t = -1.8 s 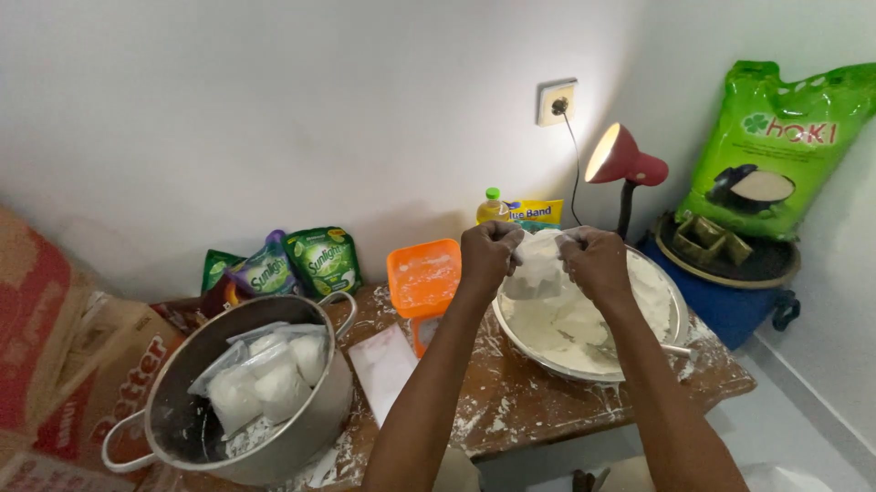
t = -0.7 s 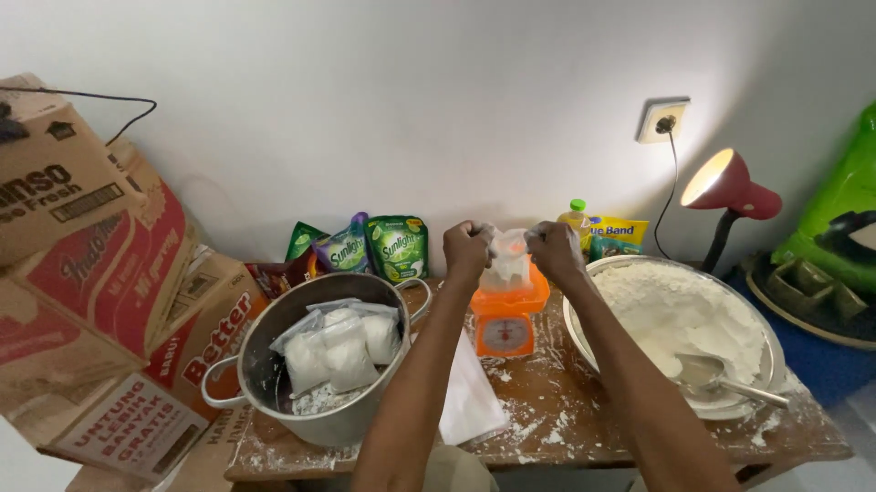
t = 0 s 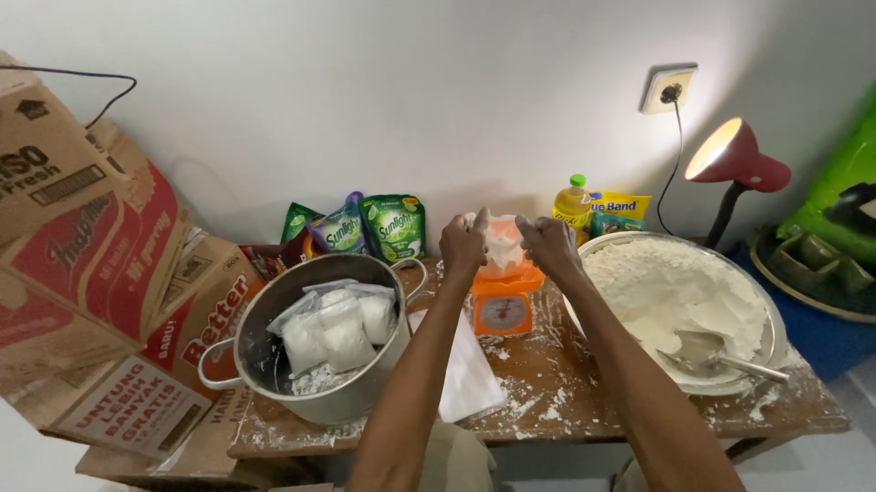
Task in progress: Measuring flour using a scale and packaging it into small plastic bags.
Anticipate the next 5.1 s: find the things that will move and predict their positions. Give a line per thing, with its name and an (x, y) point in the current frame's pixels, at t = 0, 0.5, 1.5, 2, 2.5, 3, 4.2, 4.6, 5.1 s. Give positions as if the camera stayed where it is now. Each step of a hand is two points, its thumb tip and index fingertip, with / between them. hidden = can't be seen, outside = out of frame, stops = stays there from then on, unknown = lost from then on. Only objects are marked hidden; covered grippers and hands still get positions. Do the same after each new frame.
small clear plastic bag of flour: (502, 246) (502, 251) (502, 251) (504, 246) (507, 244) (505, 233) (627, 272) (674, 321) (687, 352)
left hand: (486, 211)/(477, 221) (475, 214)/(469, 224) (460, 236)/(456, 246) (484, 220)/(469, 221) (496, 215)/(490, 235) (494, 201)/(494, 216) (626, 232)/(622, 238) (674, 278)/(667, 288) (689, 328)/(672, 334)
right hand: (520, 220)/(525, 240) (526, 220)/(531, 233) (548, 240)/(554, 247) (527, 226)/(539, 229) (519, 225)/(519, 238) (518, 214)/(519, 230) (660, 246)/(656, 270) (717, 301)/(709, 318) (725, 330)/(716, 343)

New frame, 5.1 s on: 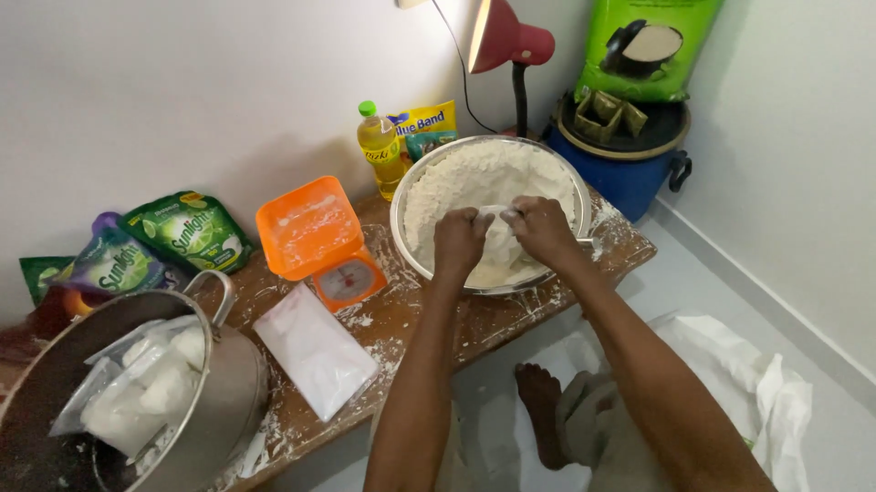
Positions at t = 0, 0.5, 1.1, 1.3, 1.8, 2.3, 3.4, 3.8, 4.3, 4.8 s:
metal flour scoop: (528, 240) (534, 240) (547, 236) (541, 232) (532, 221) (554, 223) (522, 240) (493, 236) (545, 223) (527, 242)
left hand: (489, 219)/(480, 230) (471, 213)/(472, 231) (469, 219)/(471, 235) (471, 219)/(473, 235) (472, 219)/(473, 235) (473, 218)/(476, 236) (487, 217)/(490, 224) (485, 218)/(490, 226) (470, 210)/(471, 232) (473, 207)/(479, 213)
right hand: (513, 210)/(512, 224) (553, 243)/(559, 242) (572, 244)/(579, 253) (555, 242)/(567, 249) (546, 231)/(549, 242) (587, 234)/(588, 245) (563, 241)/(567, 251) (509, 197)/(517, 218) (588, 221)/(596, 245) (549, 234)/(555, 247)

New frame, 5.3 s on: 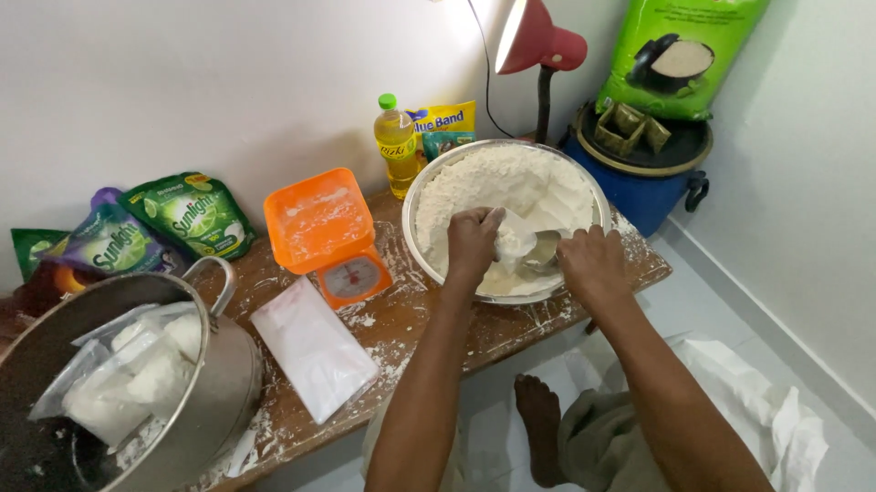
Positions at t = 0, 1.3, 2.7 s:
small clear plastic bag of flour: (512, 242) (513, 230) (416, 181)
metal flour scoop: (545, 250) hidden (511, 267)
left hand: (498, 212)/(502, 217) (491, 205)/(495, 201) (389, 129)/(395, 136)
right hand: (572, 250)/(573, 260) (534, 228)/(529, 232) (447, 152)/(441, 157)

